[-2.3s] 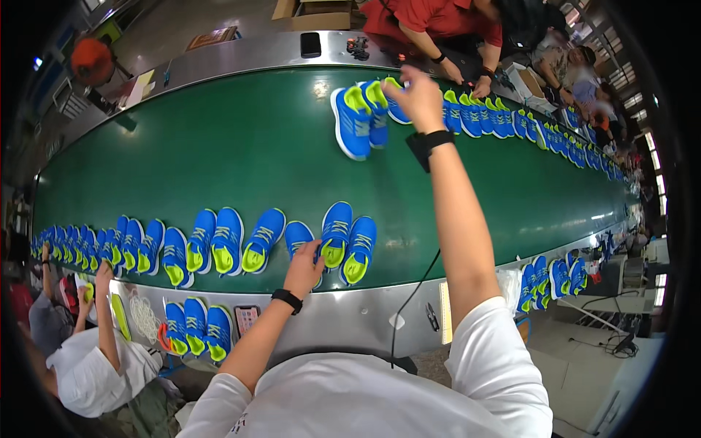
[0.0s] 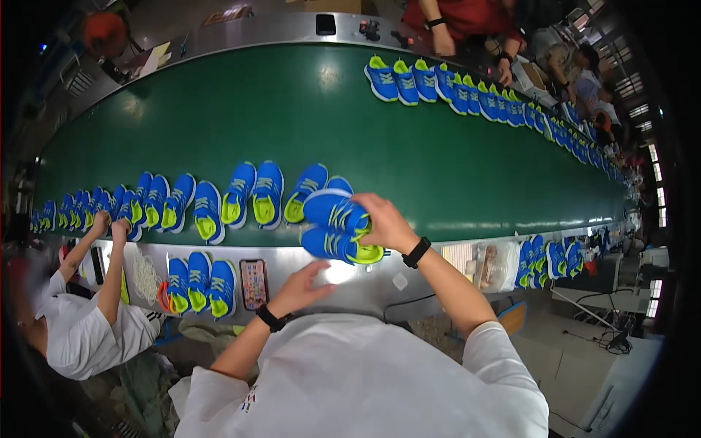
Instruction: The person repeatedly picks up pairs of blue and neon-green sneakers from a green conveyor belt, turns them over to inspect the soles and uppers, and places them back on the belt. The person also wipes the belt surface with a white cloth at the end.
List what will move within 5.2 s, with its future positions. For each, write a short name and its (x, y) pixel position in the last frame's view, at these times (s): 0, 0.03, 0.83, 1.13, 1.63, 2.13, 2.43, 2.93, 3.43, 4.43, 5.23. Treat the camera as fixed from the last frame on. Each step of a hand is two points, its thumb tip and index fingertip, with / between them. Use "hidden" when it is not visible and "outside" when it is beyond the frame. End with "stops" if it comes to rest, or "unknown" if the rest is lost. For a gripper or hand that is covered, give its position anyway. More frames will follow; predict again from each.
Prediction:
blue and neon-green sneaker: (340, 246) (343, 245) (328, 74) stops
blue and neon-green sneaker: (335, 211) (333, 213) (351, 73) stops
blue and neon-green sneaker: (306, 193) (306, 193) (308, 185) (307, 199) (274, 223) (285, 253) (313, 260) (277, 125) (277, 84) stops
blue and neon-green sneaker: (340, 188) (340, 188) (344, 207) (354, 203) (346, 212) (328, 243) (341, 234) (312, 132) (301, 75) stops
blue and neon-green sneaker: (238, 194) (238, 194) (238, 194) (238, 194) (238, 194) (238, 194) (238, 194) (238, 194) (250, 190) (197, 256) (198, 284)
blue and neon-green sneaker: (267, 194) (267, 194) (267, 194) (267, 194) (267, 194) (267, 194) (267, 194) (267, 194) (272, 183) (205, 277) (173, 300)
left hand: (330, 286)/(324, 263) (326, 282)/(321, 263) (295, 209)/(296, 190) (297, 224)/(299, 208) (284, 255)/(261, 225) (280, 246)/(268, 229) (317, 296)/(306, 265) (250, 225)/(245, 213) (249, 215)/(242, 199) (234, 273)/(207, 237) (199, 263)/(211, 229)
right hand: (359, 233)/(358, 198) (361, 227)/(351, 198) (351, 229)/(358, 208) (360, 229)/(355, 213) (353, 250)/(372, 215) (337, 240)/(350, 221) (338, 269)/(357, 230) (317, 91)/(292, 88) (290, 217)/(306, 193) (295, 263)/(310, 215) (270, 289)/(316, 232)

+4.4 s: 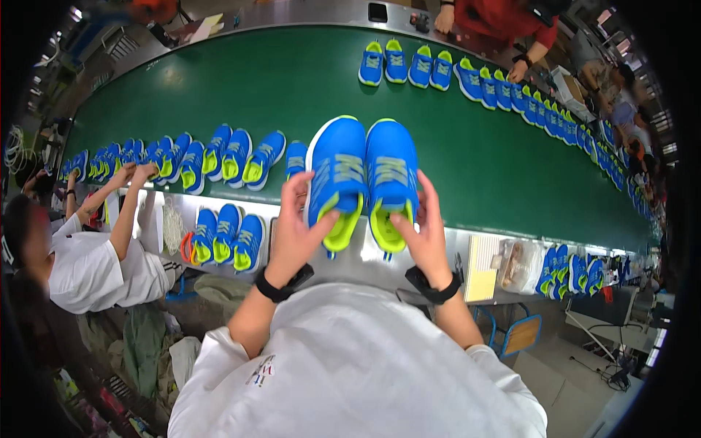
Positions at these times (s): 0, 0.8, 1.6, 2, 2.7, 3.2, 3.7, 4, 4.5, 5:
blue and neon-green sneaker: (336, 181) (350, 200) (336, 217) (331, 226) (326, 238) (332, 242) (331, 248) (325, 251) (313, 250) (322, 248)
blue and neon-green sneaker: (392, 183) (398, 182) (394, 199) (382, 208) (376, 217) (388, 218) (386, 227) (378, 228) (370, 228) (376, 222)
left hand: (336, 216)/(315, 178) (328, 191)/(334, 166) (298, 208)/(316, 190) (302, 224)/(301, 212) (286, 230)/(305, 216) (293, 244)/(306, 230) (293, 252)/(305, 227) (287, 254)/(300, 228) (275, 251)/(287, 222) (275, 256)/(292, 223)
right hand: (394, 215)/(414, 176) (373, 234)/(421, 189) (377, 249)/(435, 195) (373, 259)/(426, 201) (364, 267)/(413, 209) (366, 271)/(412, 215) (363, 281)/(417, 222) (357, 283)/(409, 225) (349, 285)/(402, 227) (351, 282)/(398, 222)

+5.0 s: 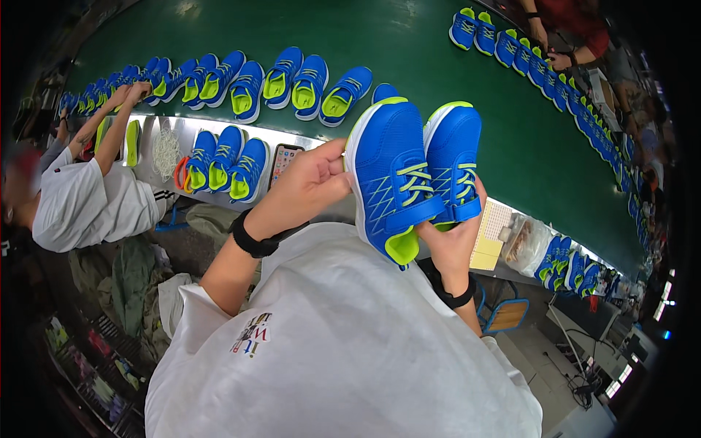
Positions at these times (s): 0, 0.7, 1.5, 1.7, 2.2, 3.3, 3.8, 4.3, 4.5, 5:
blue and neon-green sneaker: (392, 178) (410, 127) (433, 4) stops
blue and neon-green sneaker: (452, 163) (396, 96) (457, 11) stops
blue and neon-green sneaker: (346, 94) (346, 94) (354, 88) (355, 88) (331, 71) (341, 160) (403, 1) stops
blue and neon-green sneaker: (384, 93) (392, 115) (397, 129) (395, 126) (401, 109) (356, 139) (415, 1) stops
blue and neon-green sneaker: (222, 78) (222, 78) (222, 78) (222, 78) (222, 78) (222, 78) (240, 78) (317, 155) (318, 163) (323, 143)
blue and neon-green sneaker: (246, 91) (246, 91) (246, 91) (246, 91) (246, 91) (246, 91) (263, 89) (347, 164) (350, 170) (374, 148)
left hand: (353, 177)/(372, 146) (316, 161)/(320, 146) (333, 120)/(337, 99) (336, 127)/(340, 106) (321, 129)/(313, 84) (289, 152)/(290, 135) (260, 115)/(251, 82) (309, 189)/(308, 166) (312, 190)/(303, 164) (300, 165)/(307, 142)
right hand: (412, 217)/(465, 169) (440, 106)/(415, 72) (400, 140)/(401, 127) (395, 140)/(390, 127) (394, 135)/(424, 94) (363, 159)/(359, 125) outside (343, 191)/(365, 165) (353, 193)/(367, 173) (369, 180)/(369, 158)

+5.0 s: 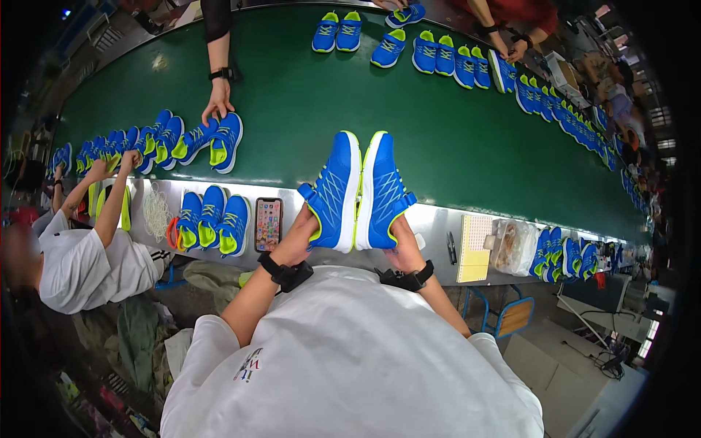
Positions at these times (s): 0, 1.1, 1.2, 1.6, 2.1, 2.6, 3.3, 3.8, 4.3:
blue and neon-green sneaker: (334, 192) (321, 200) (329, 211) (334, 199) (311, 44) stops
blue and neon-green sneaker: (382, 191) (357, 198) (358, 204) (326, 174) (336, 38) stops
blue and neon-green sneaker: (157, 132) (157, 132) (157, 132) (157, 132) (157, 132) (180, 129) (326, 220) (327, 190) (313, 182)
blue and neon-green sneaker: (169, 140) (169, 140) (169, 140) (169, 140) (169, 140) (201, 134) (355, 219) (379, 195) (362, 182)
left hand: (322, 217)/(323, 193) (316, 212)/(307, 198) (324, 226)/(320, 216) (288, 217)/(286, 218) (192, 162)/(187, 156) (195, 152)/(184, 140) (322, 245)/(311, 221) (313, 216)/(312, 191) (307, 204)/(290, 177)
right hand: (386, 221)/(382, 200) (361, 208)/(373, 192) (355, 223)/(373, 196) (349, 176)/(326, 149) (336, 45)/(333, 26) (370, 253)/(373, 242) (363, 240)/(372, 214) (383, 218)/(383, 195) (366, 206)/(383, 174)

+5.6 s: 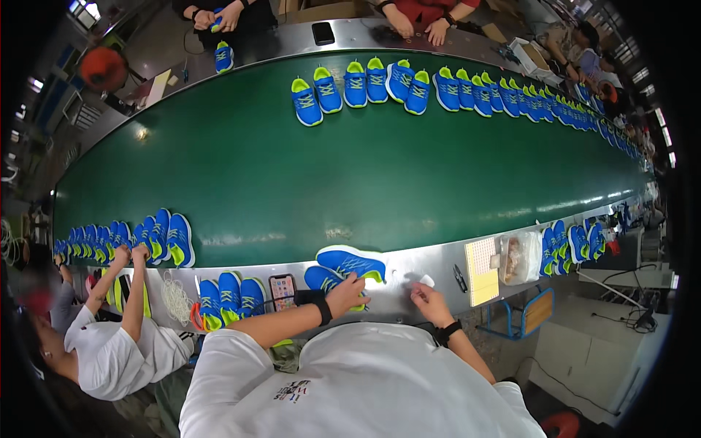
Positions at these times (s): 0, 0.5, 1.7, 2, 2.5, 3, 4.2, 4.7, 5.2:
blue and neon-green sneaker: (329, 283) (347, 252) (266, 120) (297, 111) stops
blue and neon-green sneaker: (353, 263) (368, 227) (294, 139) (307, 93) (325, 98) stops
blue and neon-green sneaker: hidden hidden hidden (585, 245) (585, 245) (588, 244) (475, 271) (425, 259) (410, 238)
blue and neon-green sneaker: hidden hidden hidden (595, 242) (595, 242) (596, 241) (495, 238) (451, 217) (442, 195)
left hand: (353, 300)/(367, 293) (335, 264)/(344, 248) (297, 133)/(274, 126) (358, 110)/(350, 101) (563, 259)/(557, 259) (585, 250)/(581, 237) (484, 305)/(471, 279) (456, 304)/(417, 273) (457, 291)/(425, 271)
right hand: (413, 296)/(413, 286) (436, 326)/(438, 314) (455, 369)/(459, 361) (471, 386)/(472, 383) (598, 257)/(601, 254) (595, 250)/(596, 242) (533, 270)/(533, 232) (502, 267)/(508, 219) (497, 263)/(514, 219)

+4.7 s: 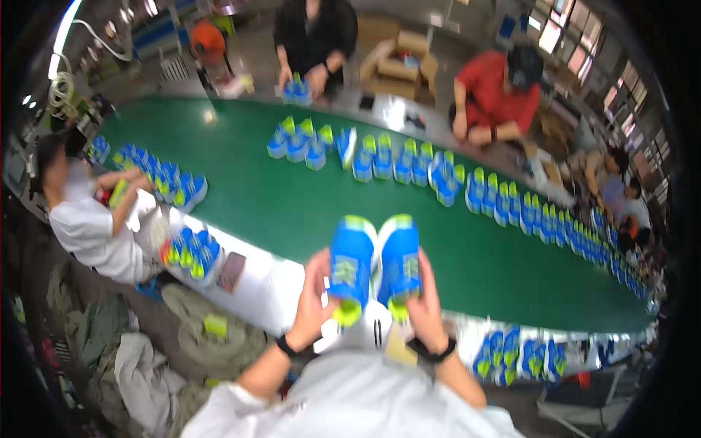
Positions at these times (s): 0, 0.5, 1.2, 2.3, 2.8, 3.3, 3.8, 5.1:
blue and neon-green sneaker: (350, 268) (352, 256) (349, 268) (271, 134) stops
blue and neon-green sneaker: (399, 264) (403, 251) (371, 245) (285, 140) stops
blue and neon-green sneaker: hidden hidden hidden hidden (528, 357) (529, 355) (532, 340) (312, 246)
blue and neon-green sneaker: hidden hidden hidden hidden (543, 357) (539, 363) (542, 346) (342, 245)
left hand: (348, 295)/(327, 251) (354, 286)/(329, 245) (364, 293)/(328, 260) (259, 145)/(259, 154) (487, 351)/(484, 354) (521, 361)/(518, 350) (516, 349)/(515, 328) (307, 241)/(303, 237)
right hand: (404, 291)/(421, 251) (403, 287)/(424, 250) (366, 288)/(387, 246) (435, 375)/(444, 368) (530, 376)/(534, 375) (536, 371)/(537, 364) (543, 355)/(543, 338) (343, 237)/(356, 232)

